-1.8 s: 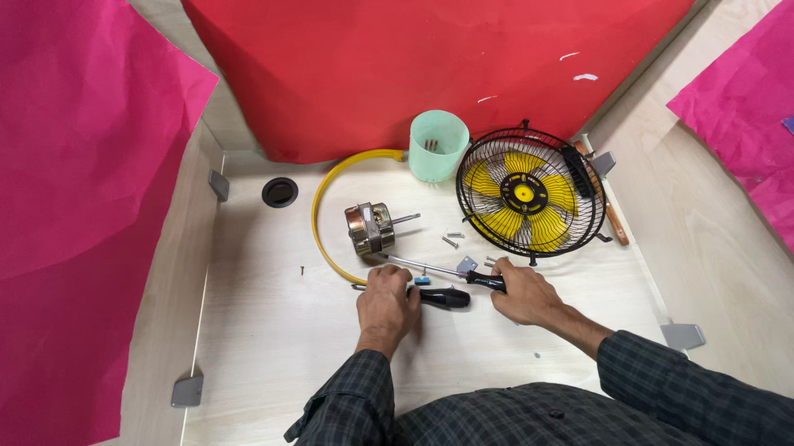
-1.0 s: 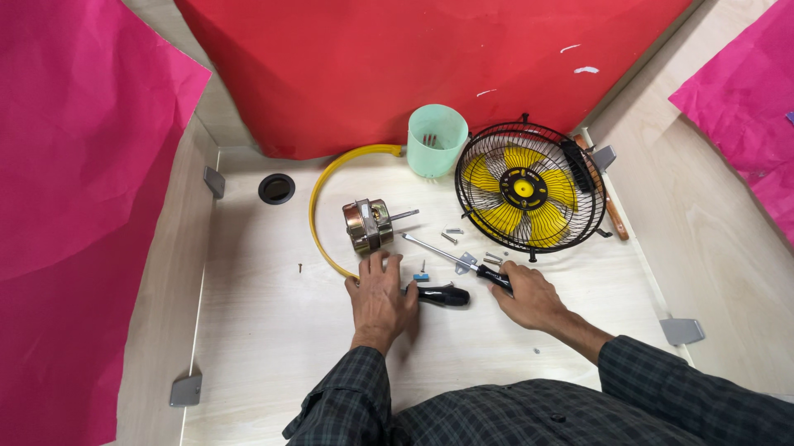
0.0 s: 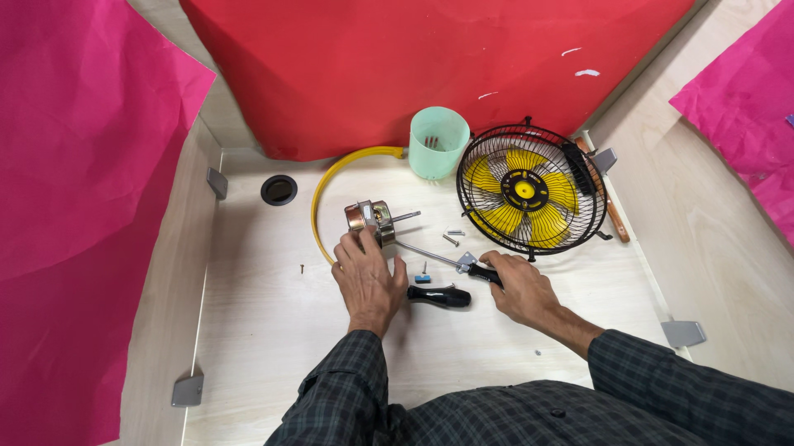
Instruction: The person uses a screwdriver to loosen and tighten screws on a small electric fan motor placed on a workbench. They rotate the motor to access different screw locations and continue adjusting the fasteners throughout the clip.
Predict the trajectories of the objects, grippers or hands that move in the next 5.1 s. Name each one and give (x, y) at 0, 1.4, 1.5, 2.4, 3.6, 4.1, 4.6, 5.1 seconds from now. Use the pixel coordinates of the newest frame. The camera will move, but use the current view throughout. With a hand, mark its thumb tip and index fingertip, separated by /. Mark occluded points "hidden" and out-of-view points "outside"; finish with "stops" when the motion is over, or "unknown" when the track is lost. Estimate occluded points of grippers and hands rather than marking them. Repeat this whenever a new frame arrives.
small metal fan motor: (371, 222) (372, 225) (370, 225) (372, 225) (375, 239) stops
black-handled flat-head screwdriver: (466, 268) (468, 270) (469, 270) (483, 258) (468, 267) (457, 266) stops
left hand: (400, 262)/(373, 231) (381, 262)/(372, 232) (388, 248)/(370, 224) (376, 221)/(344, 231) (352, 246)/(355, 252) (371, 265)/(353, 257) (397, 263)/(359, 263) (395, 261)/(362, 262)
right hand: (495, 287)/(487, 261) (484, 288)/(474, 261) (492, 287)/(479, 262) (490, 276)/(485, 261) (486, 287)/(475, 263) (462, 312)/(450, 280) (458, 311)/(450, 289) (454, 289)/(445, 266)

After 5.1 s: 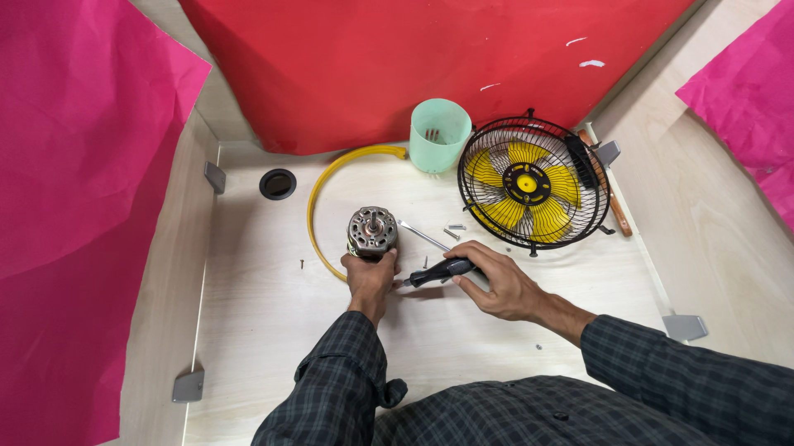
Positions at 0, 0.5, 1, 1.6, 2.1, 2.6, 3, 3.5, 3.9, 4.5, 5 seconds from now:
black-handled Phillips screwdriver: (413, 280) (437, 248) (427, 231) (417, 230) stops
left hand: (395, 254)/(362, 255) (393, 257)/(363, 252) (390, 258)/(384, 254) (387, 261)/(371, 257) (386, 262)/(375, 257) (391, 263)/(340, 246) stops
right hand: (454, 282)/(446, 259) (464, 230)/(470, 195) (453, 224)/(464, 186) (439, 227)/(447, 184) (434, 232)/(435, 185) (423, 225)/(424, 162) (417, 230)/(412, 173) (418, 230)/(424, 167) (408, 230)/(408, 187) (414, 236)/(412, 197) (428, 223)/(415, 183)

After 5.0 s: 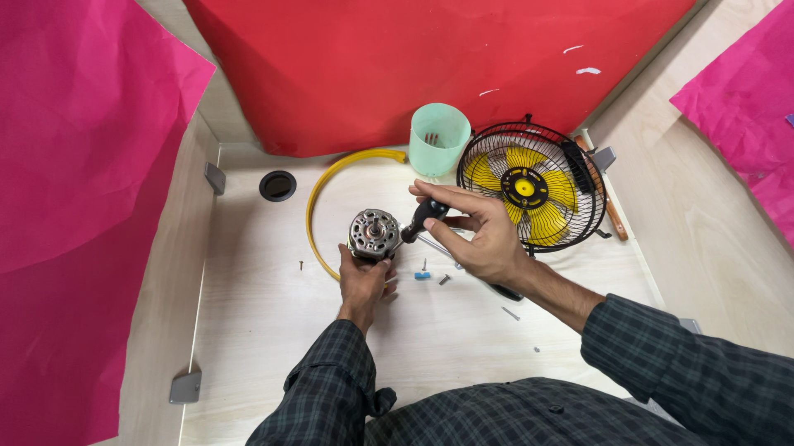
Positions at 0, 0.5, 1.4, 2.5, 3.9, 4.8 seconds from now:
black-handled Phillips screwdriver: (411, 232) (411, 231) (411, 230) (406, 233) (408, 231) (491, 286)
left hand: (386, 265)/(336, 247) (386, 265)/(337, 246) (386, 267)/(338, 246) (386, 265)/(339, 245) (386, 266)/(342, 244) (390, 261)/(358, 259)
right hand: (427, 224)/(414, 184) (435, 216)/(417, 194) (428, 217)/(418, 191) (416, 226)/(403, 196) (409, 239)/(403, 205) (424, 249)/(422, 240)

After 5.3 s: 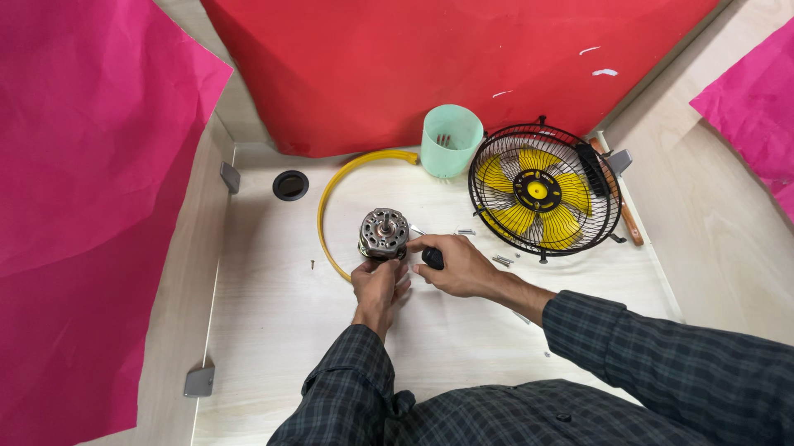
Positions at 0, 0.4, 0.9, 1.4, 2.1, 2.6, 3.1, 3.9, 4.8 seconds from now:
small metal fan motor: (385, 234) (385, 235) (385, 234) (385, 232) (403, 233) stops
black-handled Phillips screwdriver: (433, 258) (433, 277) (435, 266) (445, 265) (487, 277) (463, 237) (472, 227) stops
left hand: (396, 262)/(392, 256) (396, 264)/(392, 257) (388, 237)/(370, 256) (401, 237)/(366, 243) (395, 233)/(385, 231) (408, 255)/(387, 219) (402, 255)/(393, 249) (397, 257)/(397, 248) (395, 255)/(396, 246)
right hand: (418, 270)/(412, 251) (436, 291)/(411, 257) (440, 280)/(408, 230) (432, 281)/(409, 233) (457, 227)/(459, 223) (495, 207)/(506, 202) (511, 206)/(526, 203) (509, 205)/(524, 206) (516, 209)/(516, 202)

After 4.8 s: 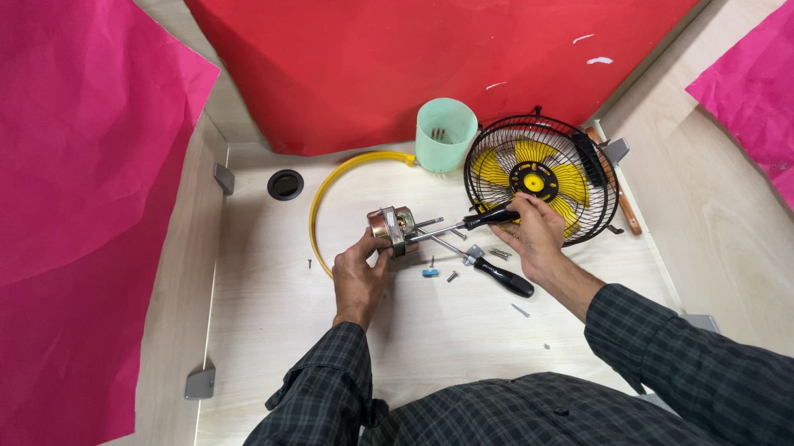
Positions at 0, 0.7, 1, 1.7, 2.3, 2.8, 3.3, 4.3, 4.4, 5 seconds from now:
black-handled Phillips screwdriver: (464, 223) (467, 226) (482, 244) (468, 289) (472, 282) (470, 281) (470, 281) (463, 226) (467, 222) (469, 222)
left hand: (389, 254)/(390, 245) (389, 254)/(389, 246) (390, 252)/(389, 249) (391, 252)/(390, 247) (395, 251)/(392, 248) (393, 256)/(390, 247) (392, 254)/(389, 243) (411, 257)/(389, 249) (410, 255)/(388, 250) (398, 259)/(389, 250)
right hand: (510, 205)/(510, 198) (516, 206)/(514, 201) (523, 189)/(521, 192) (419, 255)/(412, 237) (412, 245)/(416, 237) (412, 246)/(415, 239) (411, 246)/(414, 240) (491, 189)/(500, 169) (499, 186)/(513, 170) (508, 193)/(525, 186)

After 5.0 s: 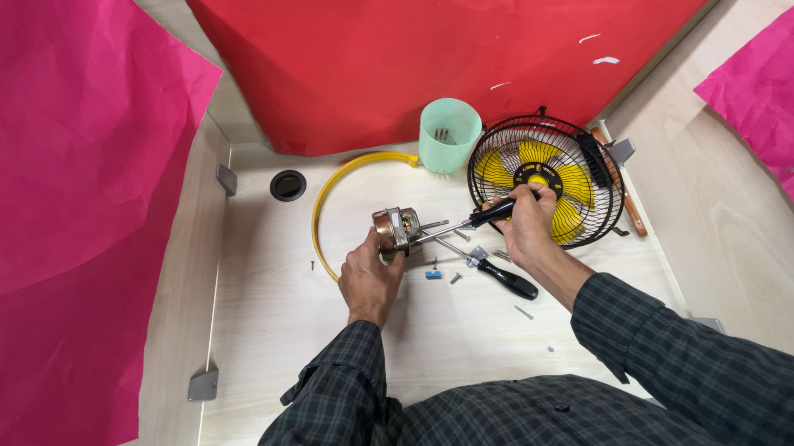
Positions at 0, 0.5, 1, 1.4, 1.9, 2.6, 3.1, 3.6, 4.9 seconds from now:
black-handled Phillips screwdriver: (471, 221) (470, 223) (469, 233) (470, 233) (470, 232) (459, 257) (478, 233) (474, 234) (468, 244)
right hand: (511, 192)/(527, 184) (511, 194)/(526, 189) (506, 212)/(524, 212) (507, 210)/(524, 214) (511, 214)/(524, 213) (496, 214)/(495, 216) (535, 207)/(535, 211) (528, 208)/(529, 212) (512, 220)/(506, 236)

